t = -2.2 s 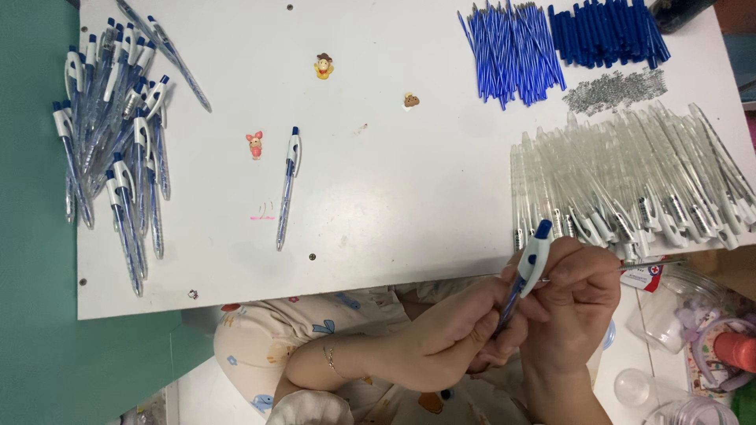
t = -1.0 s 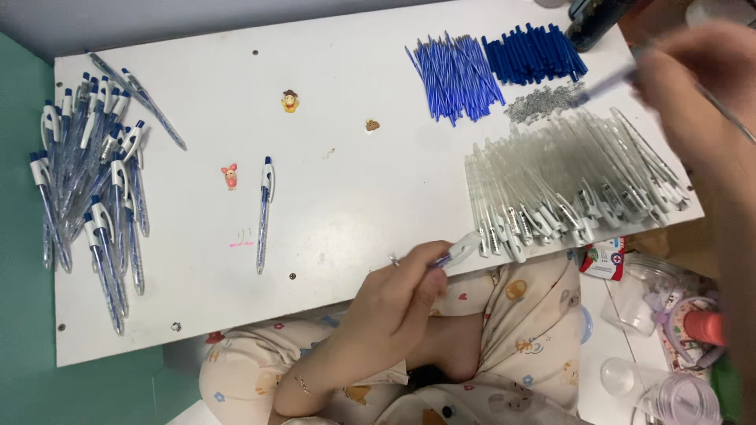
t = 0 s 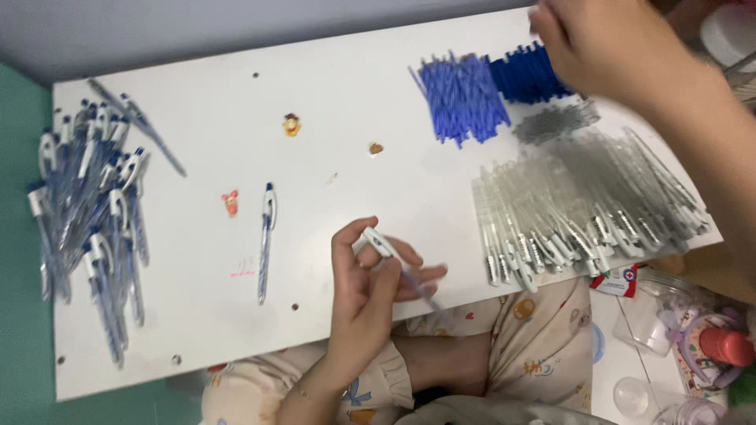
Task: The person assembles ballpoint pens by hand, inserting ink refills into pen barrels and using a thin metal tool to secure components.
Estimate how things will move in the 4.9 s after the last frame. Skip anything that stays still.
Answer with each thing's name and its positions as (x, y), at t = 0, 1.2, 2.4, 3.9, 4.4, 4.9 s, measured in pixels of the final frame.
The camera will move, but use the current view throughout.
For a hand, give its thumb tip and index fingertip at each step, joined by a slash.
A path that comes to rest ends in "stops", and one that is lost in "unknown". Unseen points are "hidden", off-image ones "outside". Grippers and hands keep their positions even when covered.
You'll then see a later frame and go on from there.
thin metal tool: hidden outside hidden hidden (474, 281) (470, 284)
clear pen with white clip: (404, 269) (706, 257) hidden hidden hidden hidden
clear pen with white clip: (267, 240) (267, 240) (267, 240) (282, 210) (375, 279) (398, 273)
dark blue pen plunger: hidden hidden hidden hidden (362, 239) (399, 230)
blue ink refill: hidden (540, 302) (420, 86) hidden hidden hidden
left hand: (393, 260)/(381, 226) (517, 316)/(530, 327) (411, 102)/(406, 128) (291, 242)/(270, 234) (381, 301)/(393, 276) (391, 300)/(399, 279)

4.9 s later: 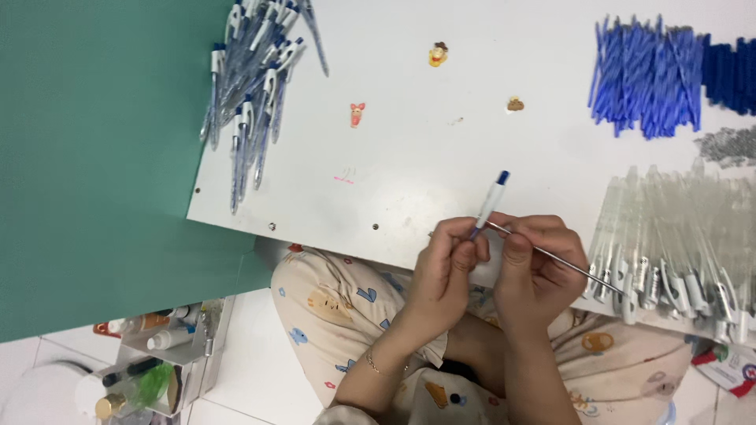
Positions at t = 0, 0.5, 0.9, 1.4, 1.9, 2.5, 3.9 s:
thin metal tool: (555, 256) (638, 316) (711, 363) outside outside outside hidden
clear pen with white clip: (482, 221) (485, 230) (536, 293) (561, 331) (502, 271) (499, 283) outside
dark blue pen plunger: (503, 178) (513, 193) (611, 303) (646, 350) outside outside hidden
left hand: (465, 241)/(481, 226) (466, 252)/(483, 240) (484, 291)/(525, 282) (492, 321)/(547, 319) (487, 289)/(502, 271) (506, 309)/(481, 230) (571, 288)/(583, 295)
right hand: (510, 231)/(515, 237) (610, 272)/(594, 250) (635, 305)/(637, 303) (681, 362)/(668, 344) outside outside outside

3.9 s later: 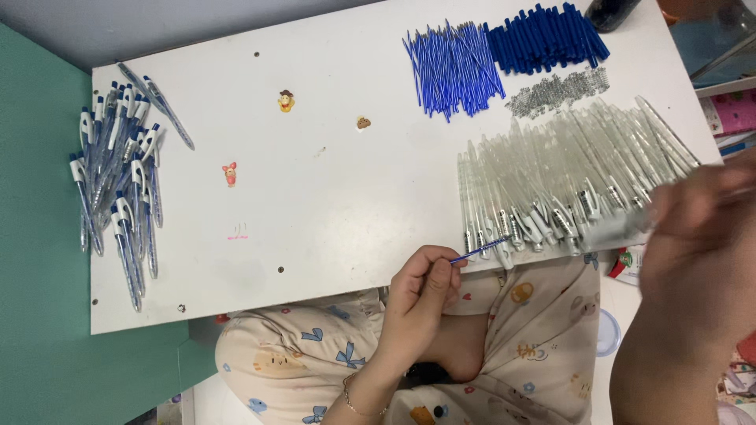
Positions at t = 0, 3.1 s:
left hand: (447, 263)/(462, 264) (179, 140)/(112, 142)
right hand: (729, 194)/(726, 179) (700, 125)/(688, 115)

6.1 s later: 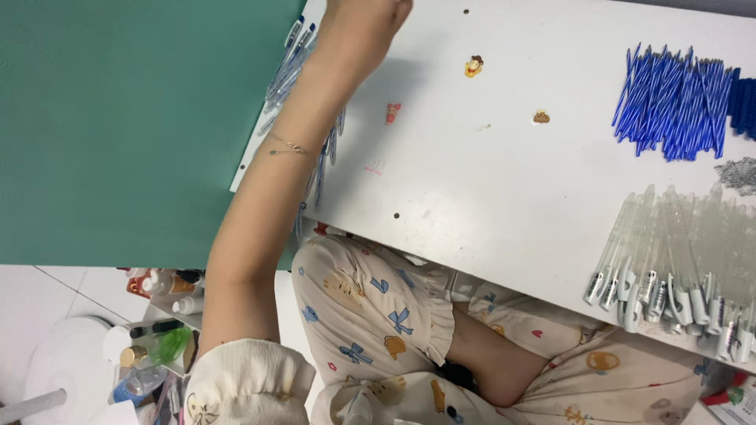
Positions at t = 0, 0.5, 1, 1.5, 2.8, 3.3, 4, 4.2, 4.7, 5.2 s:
thin metal tool: hidden hidden (641, 398) hidden (609, 335) (601, 340) (641, 361) (616, 340) (589, 368) (710, 397)
clear pen with white clip: hidden (393, 97) (388, 96) (476, 141) (524, 253) (528, 254) (524, 254) (523, 257) (521, 256) (554, 302)
bunch of blue and white pens: hidden (466, 166) (458, 144) stops
dark blue pen plunger: hidden hidden hidden hidden (555, 227) (567, 222) (557, 221) (557, 223) (556, 222) (627, 315)

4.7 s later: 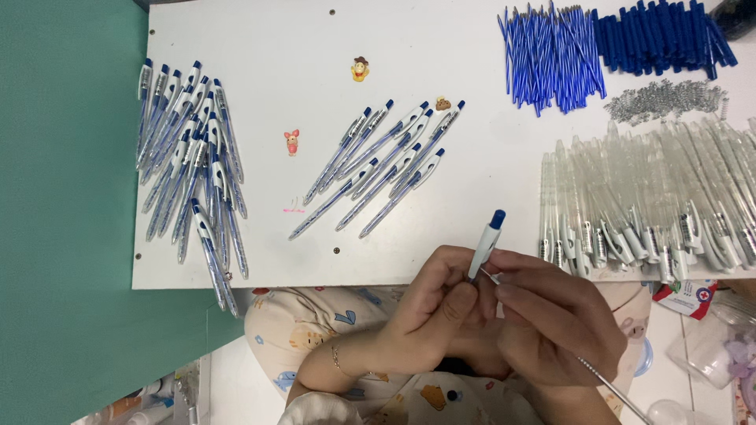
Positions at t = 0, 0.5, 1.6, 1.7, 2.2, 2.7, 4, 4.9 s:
thin metal tool: (579, 358) (689, 348) outside outside (747, 378) outside hidden hidden
clear pen with white clip: (477, 266) (522, 300) (516, 289) (517, 290) (494, 275) (446, 257) (722, 207) outside
dark blue pen plunger: (497, 218) (592, 290) (578, 285) (579, 290) (592, 287) (734, 29) hidden hidden
blue ink refill: hidden hidden hidden hidden hidden hidden (524, 242) (520, 222)
left hand: (468, 293)/(490, 272) (497, 307)/(525, 292) (498, 315)/(518, 280) (492, 312)/(519, 276) (474, 285)/(538, 275) (451, 266)/(465, 238) (492, 259)/(514, 252) (491, 246)/(504, 250)
right hand: (525, 300)/(507, 294) (609, 280)/(599, 276) (646, 303)/(637, 298) (652, 302)/(644, 286) (648, 301)/(643, 299) (746, 42)/outside outside (728, 86)/outside

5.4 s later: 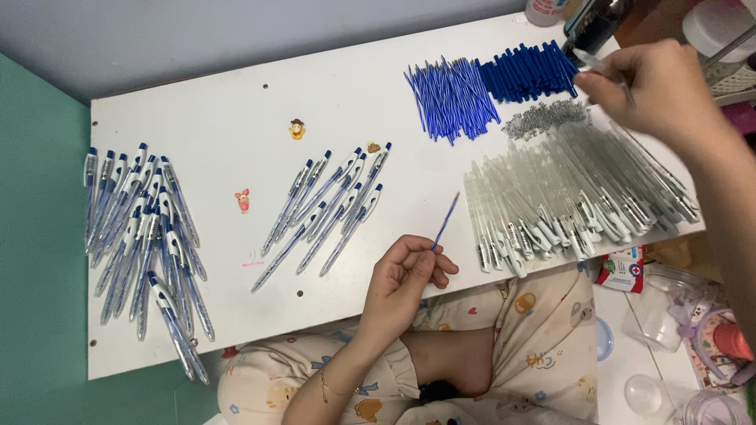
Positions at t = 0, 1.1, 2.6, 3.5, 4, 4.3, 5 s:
thin metal tool: hidden (470, 92) (572, 219) (587, 320) (549, 322) (566, 336) (625, 315)
clear pen with white clip: (352, 229) (354, 226) (392, 223) (435, 259) (452, 286) (461, 283) (480, 314)
dark blue pen plunger: hidden hidden (427, 188) (425, 202) (460, 232) (479, 228) (553, 288)
blue ink refill: (445, 224) (464, 78) hidden hidden hidden hidden hidden
left hand: (431, 253)/(439, 256) (341, 242)/(337, 251) (372, 252)/(383, 226) (432, 284)/(458, 287) (442, 314)/(451, 318) (445, 313)/(462, 310) (429, 343)/(461, 318)
right hand: (576, 87)/(595, 98) (461, 93)/(476, 88) (542, 226)/(546, 204) (555, 303)/(503, 280) (487, 295)/(477, 286) (490, 286)/(481, 286) (577, 279)/(566, 270)

